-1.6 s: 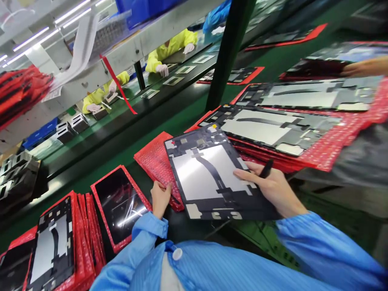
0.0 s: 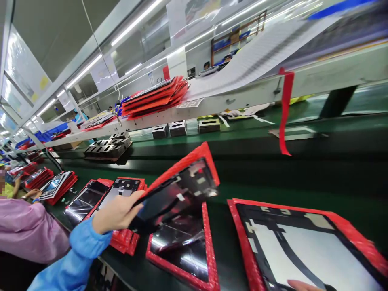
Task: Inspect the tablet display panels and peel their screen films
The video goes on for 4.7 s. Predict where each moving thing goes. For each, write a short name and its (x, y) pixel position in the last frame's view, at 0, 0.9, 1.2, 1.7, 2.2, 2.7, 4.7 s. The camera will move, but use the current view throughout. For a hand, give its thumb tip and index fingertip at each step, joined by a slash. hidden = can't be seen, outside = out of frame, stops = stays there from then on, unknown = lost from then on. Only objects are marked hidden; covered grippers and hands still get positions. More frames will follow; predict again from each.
tablet display panel with black flex cable: (173, 198) (89, 112) hidden hidden hidden hidden hidden
red bubble-wrap sleeve: (185, 164) (97, 114) hidden hidden hidden hidden hidden
tablet display panel with black flex cable: (309, 252) (309, 252) (309, 252) (309, 252) (309, 252) (303, 253) (360, 239)
left hand: (141, 205)/(149, 194) (83, 111)/(85, 111) unknown

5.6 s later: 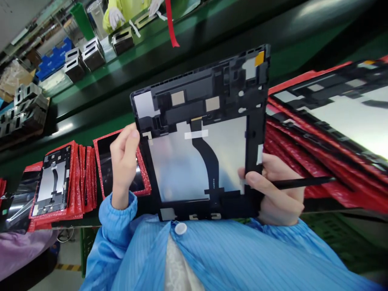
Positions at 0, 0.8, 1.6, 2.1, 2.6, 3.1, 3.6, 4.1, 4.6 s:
tablet display panel with black flex cable: (200, 141) (186, 155) (184, 157) (185, 151) (176, 142) (177, 135) stops
black tweezers: (294, 184) (274, 189) (275, 191) (271, 187) (309, 147) hidden hidden hidden hidden
left hand: (135, 130)/(150, 130) (143, 117)/(143, 132) (146, 131)/(145, 124) (147, 131)/(148, 122) (131, 119)/(137, 109) (130, 116)/(140, 107) (132, 117)/(142, 109) (132, 119)/(141, 111) (133, 120)/(142, 115)
right hand: (241, 173)/(239, 158) (226, 181)/(226, 166) (226, 182)/(223, 170) (225, 177)/(222, 165) unknown

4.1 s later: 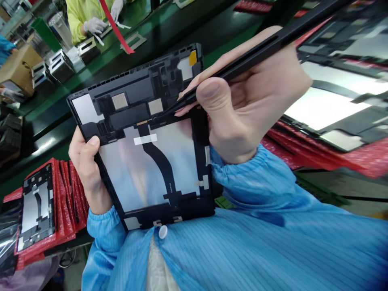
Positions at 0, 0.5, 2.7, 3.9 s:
tablet display panel with black flex cable: (147, 142) (146, 143) (134, 147) (131, 141)
black tweezers: (249, 61) (249, 64) (212, 144) (196, 165)
left hand: (97, 135)/(104, 126) (97, 137)/(104, 131) (84, 131)/(90, 132) (93, 139)/(94, 143)
right hand: (199, 79)/(192, 78) (194, 85)/(193, 80) (184, 149)/(179, 159) (168, 181)/(168, 160)

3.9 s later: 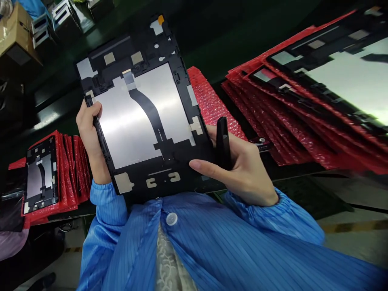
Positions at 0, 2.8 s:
tablet display panel with black flex cable: (144, 113) (162, 117)
black tweezers: (223, 145) (340, 53)
left hand: (98, 108)/(100, 113) (120, 177)/(110, 166)
right hand: (183, 162)/(187, 138) (257, 65)/(255, 56)

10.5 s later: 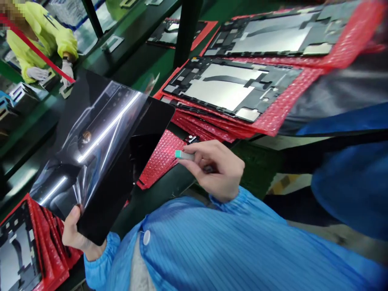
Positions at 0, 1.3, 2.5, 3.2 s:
tablet display panel with black flex cable: (112, 162) (118, 166) hidden (117, 171)
black tweezers: hidden (202, 168) (197, 194) (192, 162)
small tape strip with green tab: (184, 155) (167, 147) (158, 165) (188, 161)
right hand: (181, 159)/(181, 152) (169, 159)/(156, 157) (161, 169)/(151, 173) (193, 165)/(183, 162)

